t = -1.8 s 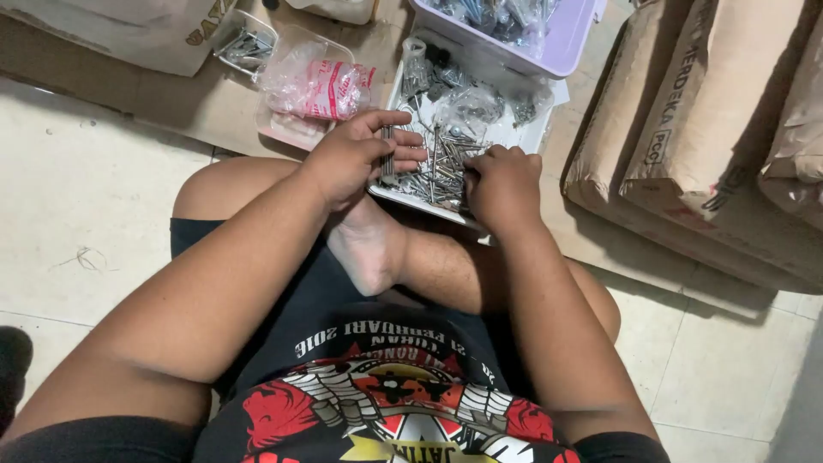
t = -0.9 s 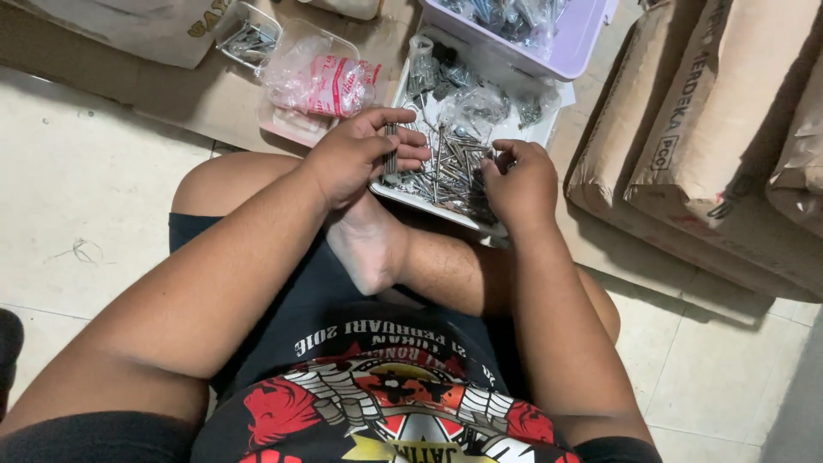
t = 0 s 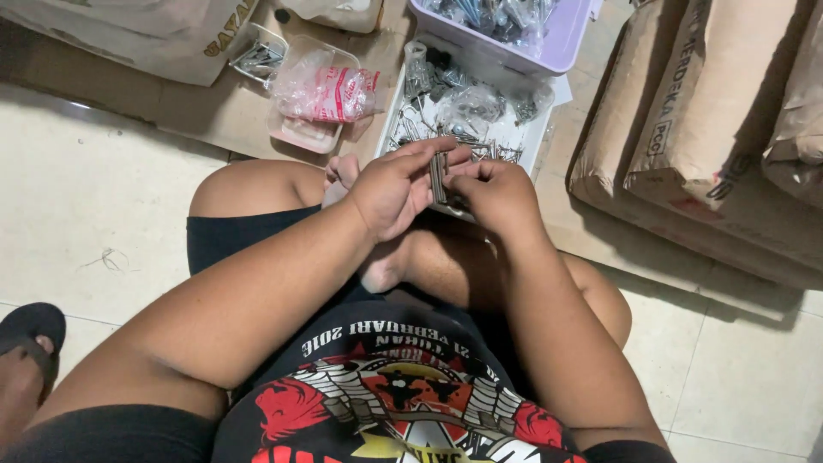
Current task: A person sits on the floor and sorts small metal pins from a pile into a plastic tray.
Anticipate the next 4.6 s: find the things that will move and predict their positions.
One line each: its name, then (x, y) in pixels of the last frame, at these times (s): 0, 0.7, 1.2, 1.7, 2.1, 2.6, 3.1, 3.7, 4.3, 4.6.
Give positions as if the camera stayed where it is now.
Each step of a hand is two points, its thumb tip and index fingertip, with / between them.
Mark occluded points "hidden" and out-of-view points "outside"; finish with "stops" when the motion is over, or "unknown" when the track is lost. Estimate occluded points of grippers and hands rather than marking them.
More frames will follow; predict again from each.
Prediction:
bunch of long metal nails: (438, 179) (345, 133) (368, 148) (390, 162) (406, 172) (404, 173) (404, 173) (402, 173) (404, 175) hidden
left hand: (429, 146)/(450, 135) (346, 130)/(359, 151) (323, 162)/(321, 187) (313, 159)/(324, 163) (408, 150)/(416, 135) (408, 151)/(421, 135) (408, 154)/(419, 139) (406, 149)/(417, 136) stops
right hand: (455, 182)/(453, 184) (544, 211)/(545, 205) (508, 217)/(508, 211) (499, 211)/(500, 205) (475, 213)/(464, 209) (460, 208)/(459, 194) (474, 209)/(474, 202) (467, 204)/(462, 196) (467, 202)/(467, 196) (477, 197)/(475, 184)

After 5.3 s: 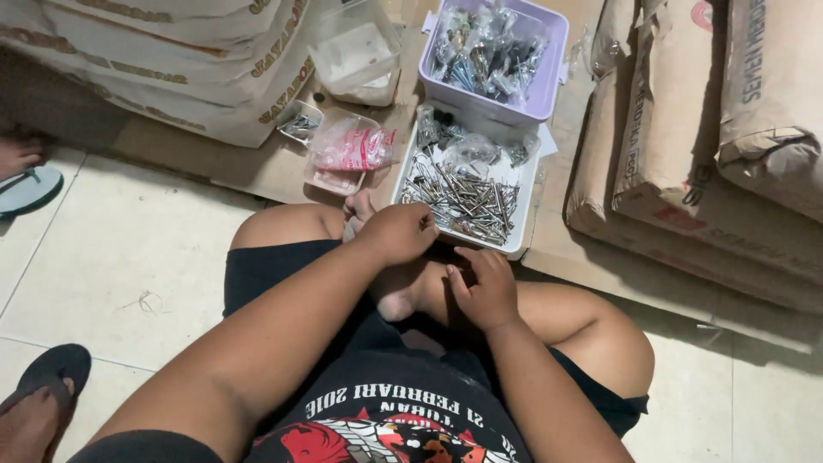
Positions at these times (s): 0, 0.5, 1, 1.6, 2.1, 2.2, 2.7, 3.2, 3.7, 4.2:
bunch of long metal nails: hidden hidden hidden (482, 278) (487, 291) (484, 289) (462, 278) (476, 257) (473, 215) (449, 165)
left hand: (434, 232)/(427, 229) (427, 264)/(422, 262) (454, 257)/(466, 245) (488, 274)/(505, 263) (493, 282)/(507, 270) (488, 281)/(502, 267) (467, 278)/(477, 266) (483, 256)/(493, 250) (480, 207)/(490, 193) (451, 150)/(462, 147)
right hand: (450, 267)/(456, 249) (468, 269)/(474, 251) (451, 286)/(462, 259) (475, 307)/(464, 315) (486, 314)/(476, 323) (483, 310)/(472, 316) (456, 300)/(450, 315) (469, 278)/(464, 298) (471, 235)/(466, 251) (488, 189)/(482, 183)

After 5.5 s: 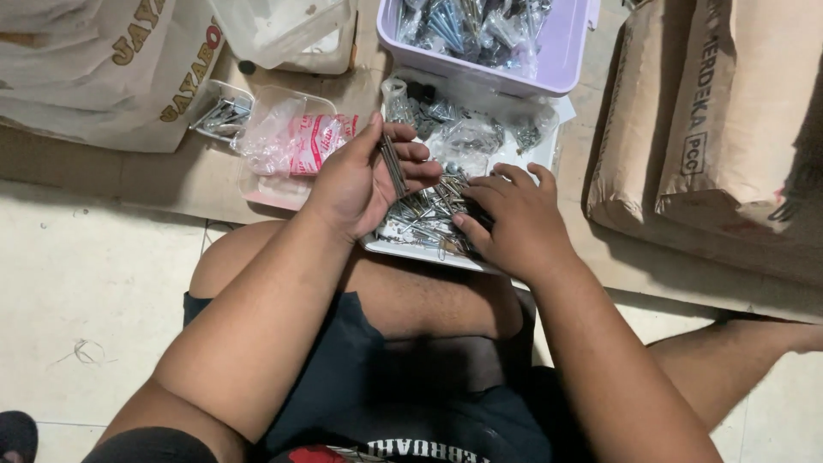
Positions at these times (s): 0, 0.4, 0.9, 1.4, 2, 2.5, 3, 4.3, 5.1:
bunch of long metal nails: (391, 165) (398, 165) (399, 160) (400, 162) (403, 165) (408, 171) (415, 179) (398, 155) (399, 158)
left hand: (370, 115)/(406, 129) (382, 122)/(405, 122) (396, 143)/(411, 118) (398, 144)/(414, 120) (401, 143)/(417, 124) (402, 141)/(421, 127) (408, 148)/(430, 135) (390, 126)/(410, 108) (390, 128)/(413, 111)
right hand: (460, 220)/(467, 195) (476, 230)/(480, 201) (492, 231)/(497, 218) (500, 219)/(503, 205) (474, 211)/(474, 200) (472, 208)/(477, 206) (477, 217)/(472, 216) (452, 238)/(454, 222) (463, 241)/(468, 235)

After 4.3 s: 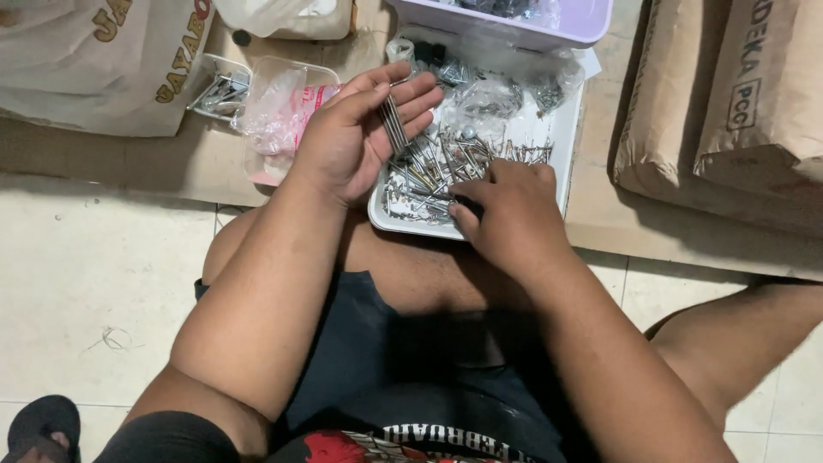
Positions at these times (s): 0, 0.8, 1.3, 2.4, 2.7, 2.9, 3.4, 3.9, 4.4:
bunch of long metal nails: (392, 122) (393, 126) (386, 117) (423, 149) (433, 157) (435, 156) (380, 123) (335, 150) (333, 182)
left hand: (381, 89)/(404, 67) (381, 91)/(407, 71) (364, 84)/(389, 60) (407, 110)/(443, 95) (419, 123)/(452, 106) (420, 121)/(453, 104) (374, 86)/(384, 61) (332, 112)/(342, 106) (329, 149)/(343, 135)
right hand: (456, 211)/(458, 193) (469, 214)/(474, 207) (432, 178)/(432, 163) (469, 163)/(460, 162) (454, 161)/(457, 172) (457, 161)/(459, 170) (543, 179)/(542, 176) (579, 205)/(575, 200) (535, 233)/(542, 210)

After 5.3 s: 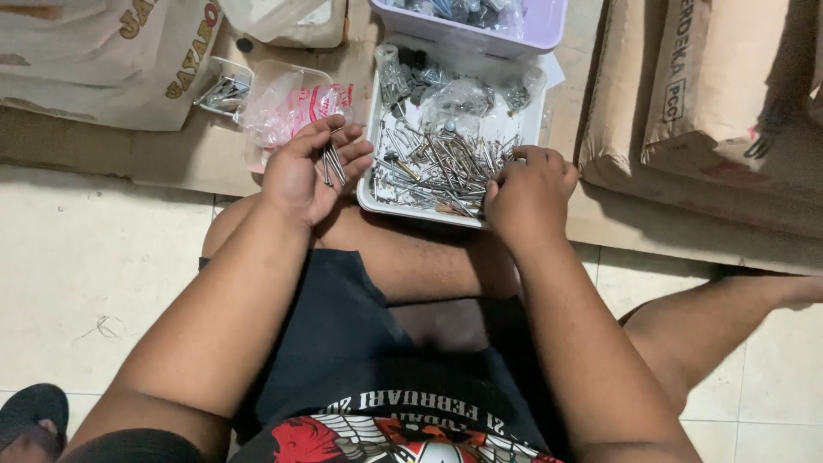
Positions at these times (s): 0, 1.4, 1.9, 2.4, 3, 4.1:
bunch of long metal nails: (332, 163) (443, 245) (458, 250) hidden hidden (467, 234)
left hand: (324, 133)/(336, 121) (446, 191)/(466, 190) (462, 253)/(478, 234) (462, 273)/(480, 258) (430, 275)/(434, 262) (483, 242)/(480, 232)
right hand: (491, 187)/(498, 184) (497, 242)/(466, 246) (503, 246)/(482, 277) (503, 247)/(482, 266) (444, 260)/(435, 265) (467, 259)/(473, 236)

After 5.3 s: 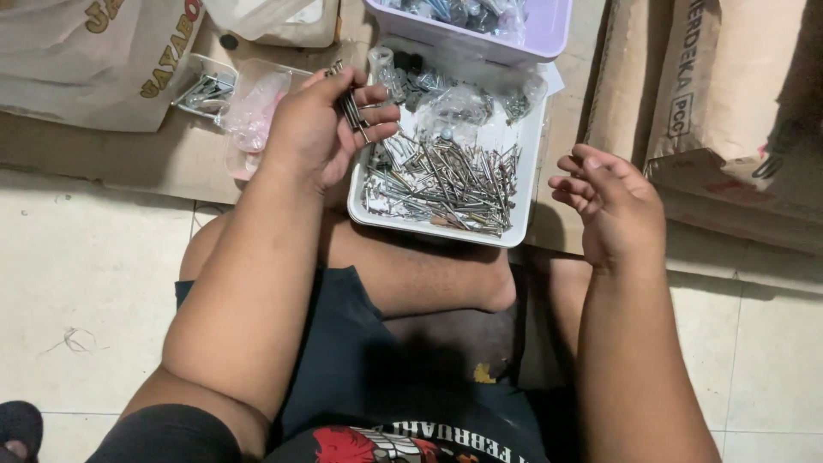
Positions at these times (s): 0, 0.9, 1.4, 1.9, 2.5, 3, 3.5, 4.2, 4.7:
bunch of long metal nails: (350, 105) (385, 114) (403, 120) (403, 125) (404, 126) (414, 137) (385, 113) (404, 131) (405, 135)
left hand: (344, 70)/(355, 74) (380, 86)/(400, 90) (393, 87)/(422, 98) (396, 90)/(426, 105) (397, 93)/(426, 106) (412, 106)/(437, 117) (372, 81)/(403, 90) (398, 96)/(424, 109) (403, 101)/(427, 115)
right hand: (594, 161)/(581, 152) (469, 210)/(475, 193) (467, 219)/(466, 197) (469, 227)/(469, 211) (485, 220)/(486, 201) (475, 226)/(477, 220) (476, 224)/(479, 207) (464, 221)/(453, 202) (432, 213)/(443, 203)

